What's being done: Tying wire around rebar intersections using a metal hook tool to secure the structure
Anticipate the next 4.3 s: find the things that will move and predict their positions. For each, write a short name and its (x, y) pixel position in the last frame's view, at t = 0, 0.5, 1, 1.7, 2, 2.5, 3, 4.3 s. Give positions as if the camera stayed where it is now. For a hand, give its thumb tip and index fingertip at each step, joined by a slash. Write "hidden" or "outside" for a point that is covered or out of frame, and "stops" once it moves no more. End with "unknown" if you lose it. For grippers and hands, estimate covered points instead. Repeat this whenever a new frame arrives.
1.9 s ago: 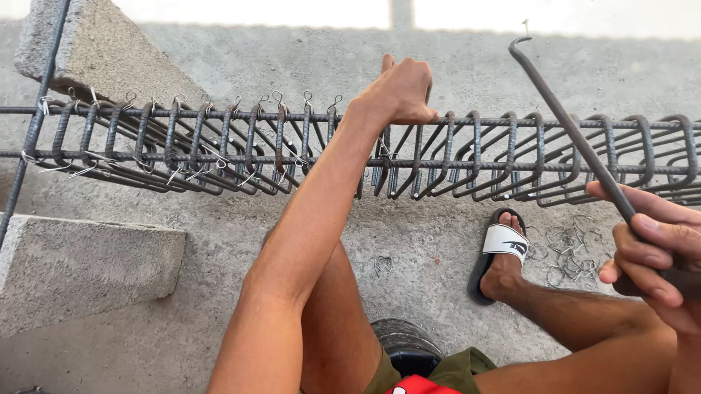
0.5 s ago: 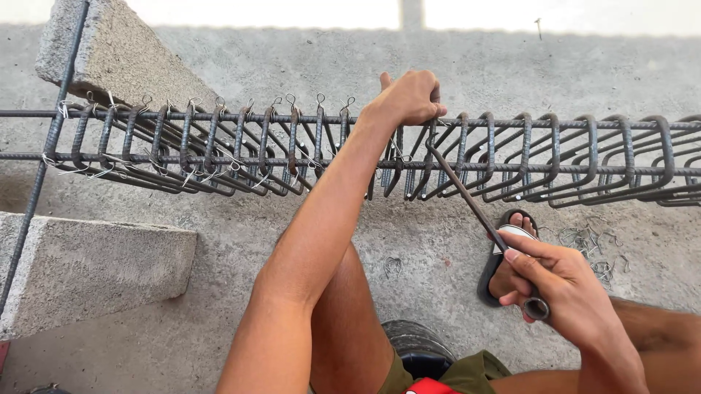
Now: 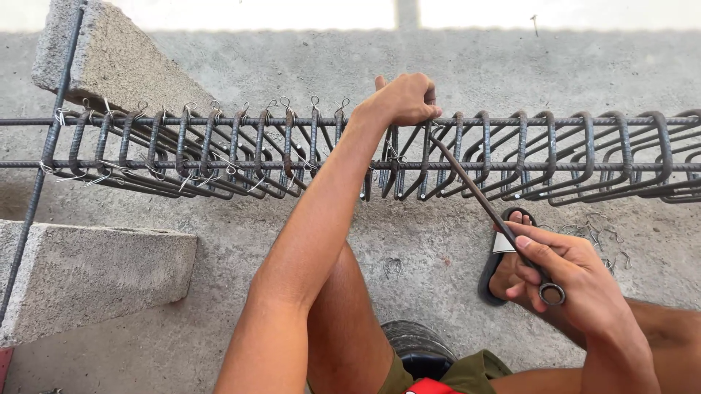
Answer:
metal T-handle hook tool: (490, 210) (504, 212) (493, 209) (465, 214) (478, 205) (476, 221) (496, 213) (484, 194)
left hand: (441, 111)/(428, 113) (442, 108)/(428, 116) (439, 108)/(425, 116) (432, 111)/(423, 113) (433, 107)/(423, 113) (436, 107)/(427, 114) (460, 117)/(420, 115) (455, 111)/(416, 111)
right hand: (524, 240)/(499, 234) (559, 237)/(520, 227) (546, 244)/(507, 236) (495, 259)/(471, 244) (513, 247)/(481, 229) (516, 246)/(482, 238) (540, 253)/(502, 235) (510, 228)/(486, 210)

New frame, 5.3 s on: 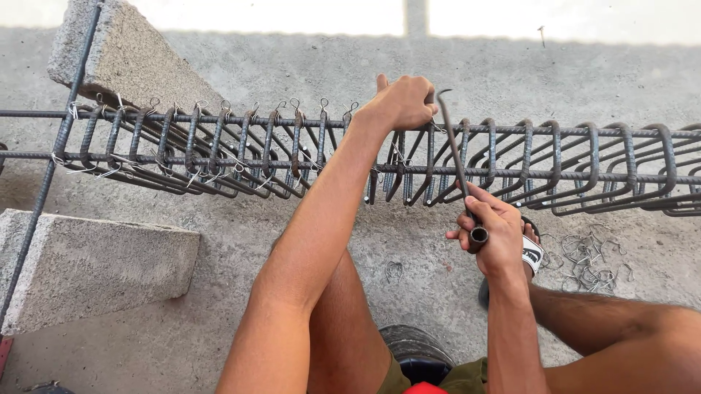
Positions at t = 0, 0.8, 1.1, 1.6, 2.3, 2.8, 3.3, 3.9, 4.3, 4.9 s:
metal T-handle hook tool: (458, 164) (427, 176) (423, 176) (424, 177) (544, 215) outside outside (649, 216) (642, 223) (592, 220)
thin looped tie wire: (394, 271) (394, 271) (394, 271) (394, 271) (394, 271) (394, 271) (394, 271) (410, 277) (442, 265) hidden
left hand: (429, 105)/(426, 113) (404, 65)/(407, 63) (404, 68)/(407, 64) (402, 70)/(405, 65) (487, 77)/(484, 79) (423, 250)/(423, 248) (389, 271)/(386, 265) (401, 276)/(405, 270) (441, 266)/(436, 262) (489, 257)/(471, 247)
right hand: (472, 199)/(462, 181) (430, 219)/(428, 199) (424, 220)/(423, 198) (424, 220)/(425, 198) (539, 269)/(533, 231) outside (698, 325)/(677, 276) (647, 301)/(636, 260) (637, 299)/(640, 259) (593, 280)/(599, 246)

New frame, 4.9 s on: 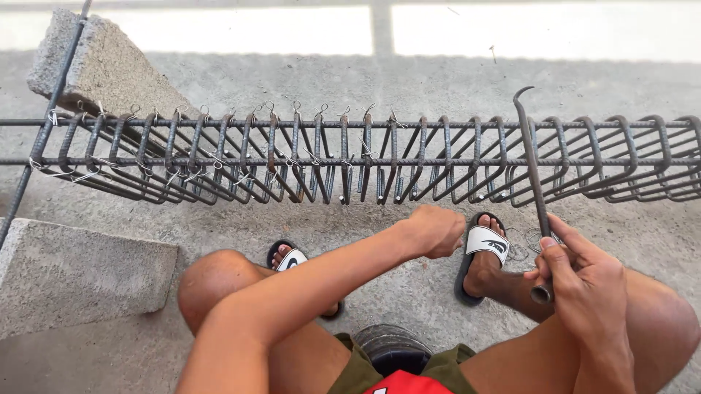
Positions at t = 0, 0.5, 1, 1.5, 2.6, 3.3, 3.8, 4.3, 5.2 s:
metal T-handle hook tool: (536, 188) (552, 140) (521, 123) (524, 111) stops
thin looped tie wire: hidden hidden (467, 64) (482, 85) (510, 80) (511, 107) (493, 116) (491, 111) (500, 110)
left hand: (460, 242)/(444, 234) (450, 168)/(427, 172) (446, 58)/(434, 84) (477, 99)/(481, 113) (489, 104)/(465, 138) (488, 127)/(485, 157) (469, 140)/(460, 164) (473, 141)/(460, 170) (479, 141)/(456, 165)
right hand: (546, 247)/(549, 218) (573, 172)/(571, 146) (530, 151)/(532, 137) (516, 158)/(527, 136) (500, 127)/(493, 127) (478, 144)/(483, 157) (483, 153)/(482, 163) (472, 162)/(471, 163) (495, 165)/(468, 161)

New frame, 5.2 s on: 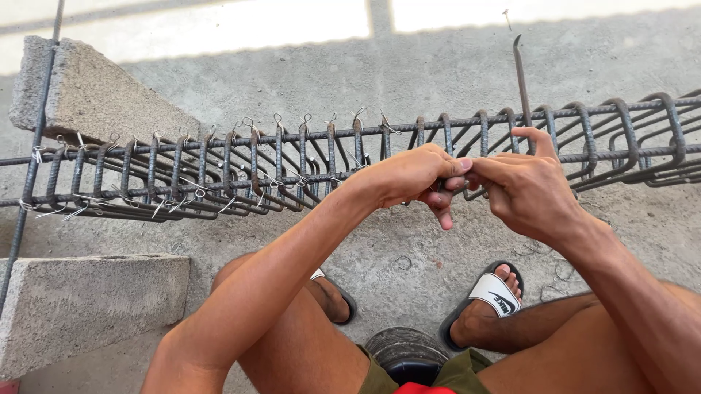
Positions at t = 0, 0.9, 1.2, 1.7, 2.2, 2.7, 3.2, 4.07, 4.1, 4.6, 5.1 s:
thin looped tie wire: (469, 166) (480, 144) (479, 147) (480, 135) (481, 147) (485, 178) (473, 162) (471, 197) (470, 197) (474, 176) (455, 169)
left hand: (473, 155)/(447, 186) (474, 141)/(462, 173) (470, 139)/(461, 170) (467, 127)/(460, 161) (467, 136)/(452, 173) (476, 174)/(451, 206) (463, 166)/(464, 166) (460, 202)/(460, 218) (460, 203)/(463, 218) (471, 164)/(462, 194) (450, 145)/(455, 188)
right hand: (496, 177)/(464, 174) (493, 145)/(482, 135) (499, 140)/(485, 140) (504, 138)/(488, 129) (506, 151)/(495, 145) (512, 153)/(502, 162) (501, 163)/(482, 153) (504, 204)/(476, 200) (501, 205)/(476, 200) (511, 182)/(486, 176) (513, 178)/(489, 169)

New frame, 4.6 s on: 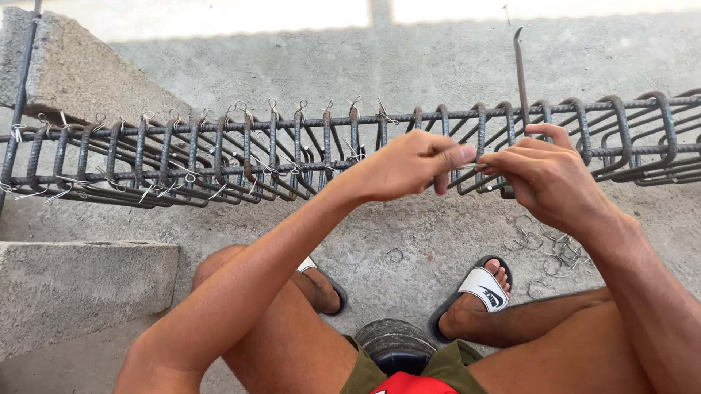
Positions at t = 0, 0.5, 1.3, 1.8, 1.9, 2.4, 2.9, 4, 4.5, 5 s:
thin looped tie wire: (473, 165) (454, 158) (468, 163) (469, 189) (469, 191) (466, 201) (466, 191) (467, 133) (472, 128) (463, 134)
left hand: (472, 150)/(461, 182) (451, 131)/(455, 176) (459, 147)/(433, 182) (458, 174)/(427, 208) (458, 177)/(429, 213) (442, 202)/(440, 212) (456, 177)/(434, 213) (466, 135)/(473, 127) (474, 134)/(470, 139) (467, 106)/(472, 131)
right hand: (509, 173)/(485, 166) (511, 169)/(488, 160) (483, 172)/(484, 169) (492, 193)/(489, 204) (493, 196)/(491, 205) (491, 206)/(500, 216) (497, 198)/(493, 209) (491, 160)/(489, 187) (468, 161)/(469, 166) (470, 161)/(461, 164)

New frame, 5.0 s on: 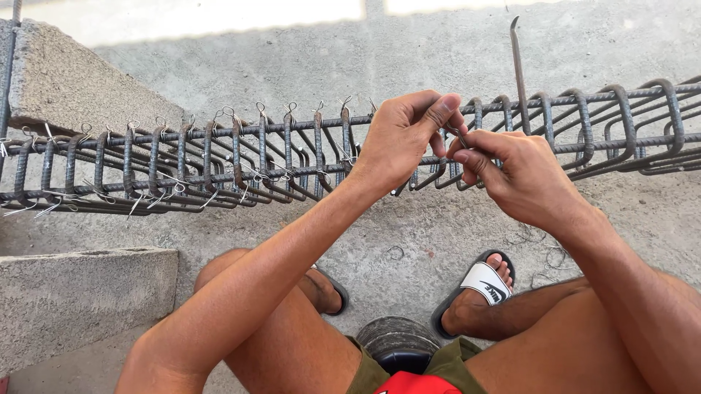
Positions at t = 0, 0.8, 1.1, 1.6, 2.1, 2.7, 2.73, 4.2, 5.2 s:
thin looped tie wire: (455, 132) (458, 120) (456, 118) (450, 114) (446, 140) (343, 244) (343, 244) (422, 202) (398, 178)
left hand: (457, 104)/(464, 129) (435, 85)/(448, 108) (459, 118)/(451, 109) (463, 111)/(450, 103) (445, 75)/(440, 67) (436, 15)/(432, 8) (434, 13)/(431, 9) (378, 132)/(372, 133) (367, 135)/(377, 139)
right hand: (463, 159)/(454, 162) (479, 141)/(468, 142) (481, 143)/(468, 152) (469, 141)/(463, 153) (455, 150)/(449, 157) (357, 248)/(364, 247) (357, 248)/(365, 247) (455, 224)/(448, 232) (411, 191)/(401, 198)

